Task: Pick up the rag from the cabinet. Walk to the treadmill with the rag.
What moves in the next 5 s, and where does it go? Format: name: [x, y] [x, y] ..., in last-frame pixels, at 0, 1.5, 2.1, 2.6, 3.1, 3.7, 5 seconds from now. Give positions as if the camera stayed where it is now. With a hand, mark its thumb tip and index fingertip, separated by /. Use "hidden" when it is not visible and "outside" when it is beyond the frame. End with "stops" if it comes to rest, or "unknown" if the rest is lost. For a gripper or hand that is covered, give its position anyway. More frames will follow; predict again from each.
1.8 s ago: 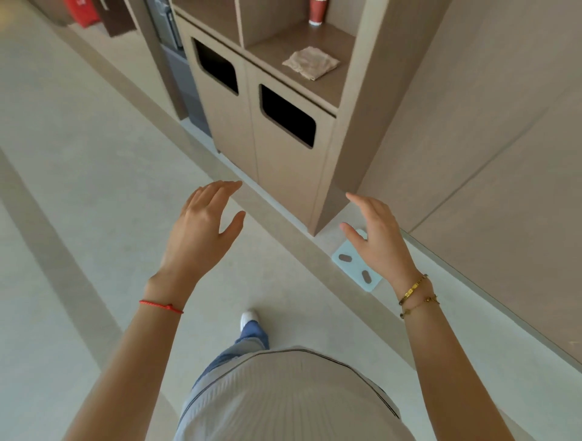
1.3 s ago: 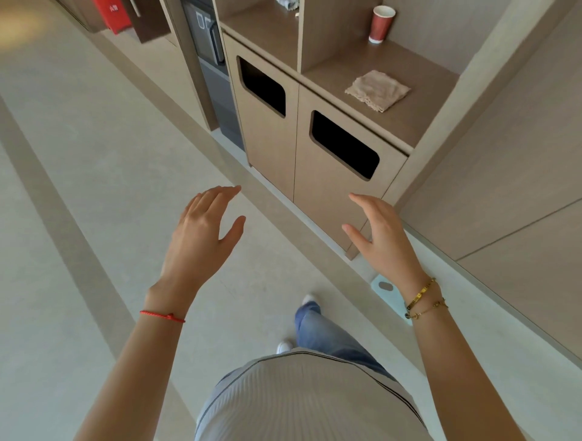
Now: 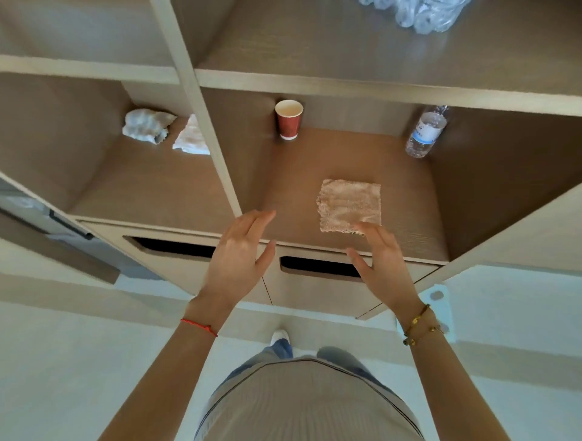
beige rag: [349, 206] [344, 211] [374, 262] [385, 415] outside hidden hidden
left hand: [269, 242]/[270, 215] [298, 224]/[297, 208] [299, 243]/[303, 232] [319, 328]/[334, 317] outside outside unknown
right hand: [350, 250]/[353, 225] [356, 213]/[361, 205] [385, 265]/[396, 263] [394, 434]/[410, 438] outside unknown

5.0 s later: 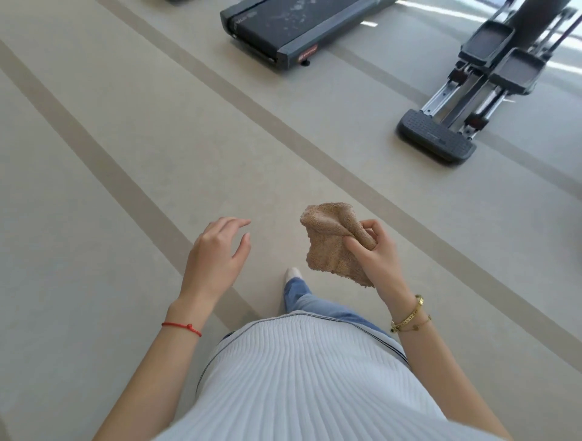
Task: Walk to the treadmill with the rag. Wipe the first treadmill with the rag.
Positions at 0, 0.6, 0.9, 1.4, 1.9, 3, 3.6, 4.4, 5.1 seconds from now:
beige rag: [336, 240] [313, 77] [305, 18] outside outside outside outside [285, 19] [277, 22]
left hand: [244, 236]/[246, 224] [246, 68]/[247, 64] [243, 6]/[246, 4] outside outside outside outside [275, 33]/[271, 31] [270, 34]/[264, 32]
right hand: [347, 239]/[352, 232] [320, 74]/[324, 69] [311, 17]/[314, 11] outside outside outside outside [288, 20]/[286, 14] [278, 27]/[272, 25]

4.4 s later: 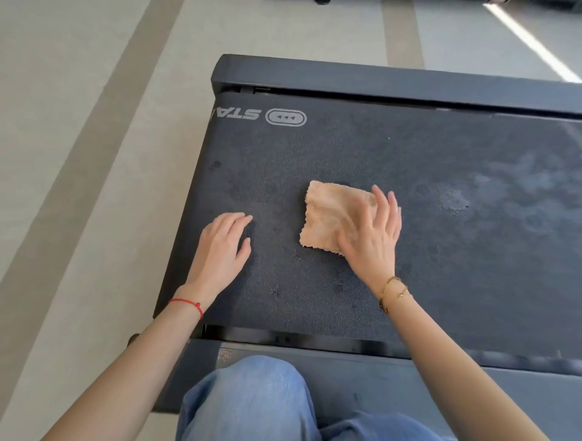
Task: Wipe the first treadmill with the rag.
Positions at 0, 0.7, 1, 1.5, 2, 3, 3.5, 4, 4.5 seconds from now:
beige rag: [338, 216] [303, 203] [287, 165] [266, 165] [242, 161] [229, 138] [263, 147] [281, 196] [290, 244]
left hand: [245, 239]/[247, 220] [234, 226]/[229, 201] stops
right hand: [345, 230]/[359, 202] [286, 224]/[279, 199] [266, 182]/[264, 158] [250, 184]/[242, 161] [230, 179]/[218, 160] [217, 155]/[205, 138] [249, 159]/[239, 143] [264, 213]/[255, 191] [276, 264]/[264, 239]

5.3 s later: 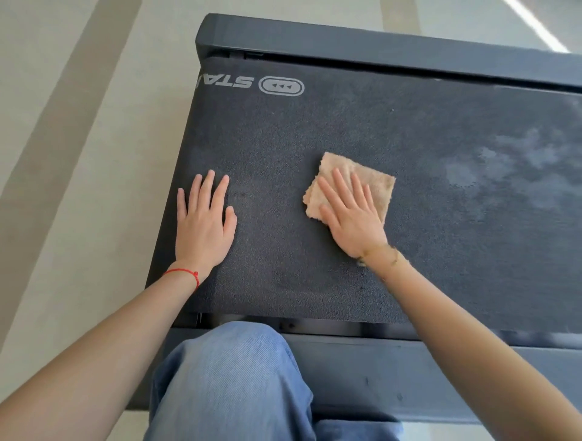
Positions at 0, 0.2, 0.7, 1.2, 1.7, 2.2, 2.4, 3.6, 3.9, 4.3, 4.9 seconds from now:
beige rag: [350, 193] [313, 228] [329, 160] [340, 97] [366, 85] [283, 161] [280, 143] [296, 235] [307, 265] [401, 230] [397, 190]
left hand: [227, 207]/[222, 179] [227, 207]/[221, 178] [246, 191]/[239, 163] [246, 190]/[237, 164] [247, 190]/[238, 164] [240, 196]/[231, 169] [217, 229]/[205, 200] [187, 274]/[169, 245] [235, 244]/[226, 213] [293, 219]/[288, 189] [293, 219]/[288, 190]
right hand: [325, 205]/[323, 177] [292, 252]/[281, 223] [305, 171]/[302, 146] [320, 98]/[331, 74] [343, 87]/[350, 70] [269, 180]/[257, 154] [262, 158]/[255, 131] [278, 255]/[270, 224] [289, 287]/[276, 255] [375, 241]/[375, 211] [375, 200]/[374, 173]

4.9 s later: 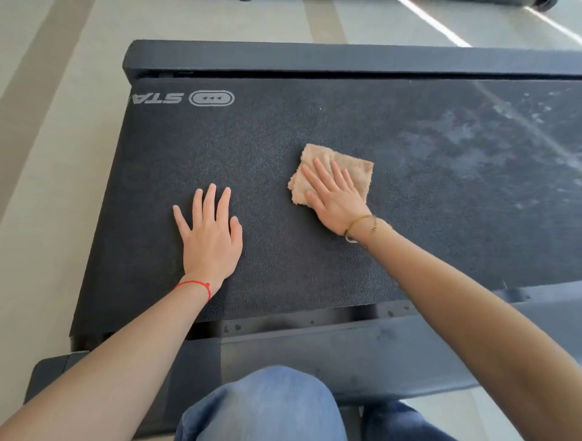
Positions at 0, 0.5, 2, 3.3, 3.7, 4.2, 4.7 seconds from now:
beige rag: [331, 178] [339, 138] [294, 118] [348, 186] [379, 209] [371, 195] [404, 158]
left hand: [232, 219]/[224, 191] [243, 199]/[227, 173] [243, 198]/[228, 172] [244, 203]/[232, 177] [272, 198]/[263, 172] [303, 185]/[296, 159] [323, 180]/[313, 153]
right hand: [311, 190]/[308, 165] [322, 148]/[317, 126] [274, 129]/[267, 111] [329, 203]/[317, 179] [364, 225]/[353, 199] [353, 211]/[341, 186] [388, 166]/[382, 145]

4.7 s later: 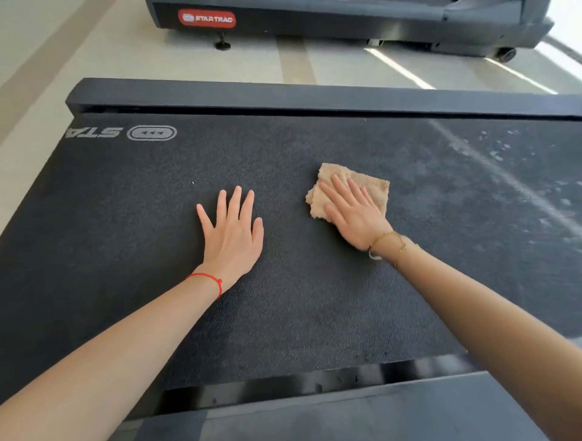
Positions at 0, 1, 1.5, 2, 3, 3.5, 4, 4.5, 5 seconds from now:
beige rag: [348, 195] [301, 131] [338, 144] [344, 206] [375, 245] [381, 259] [360, 242] [346, 170] [364, 133]
left hand: [256, 218]/[247, 189] [258, 220]/[247, 193] [255, 222]/[248, 194] [256, 220]/[248, 193] [255, 220]/[247, 194] [255, 222]/[246, 196] [263, 226]/[251, 199] [273, 227]/[264, 199] [276, 226]/[265, 200]
right hand: [330, 203]/[325, 181] [282, 137]/[278, 123] [318, 150]/[312, 135] [326, 222]/[313, 197] [359, 261]/[346, 232] [365, 279]/[349, 249] [344, 262]/[327, 236] [325, 178]/[318, 160] [345, 135]/[343, 123]

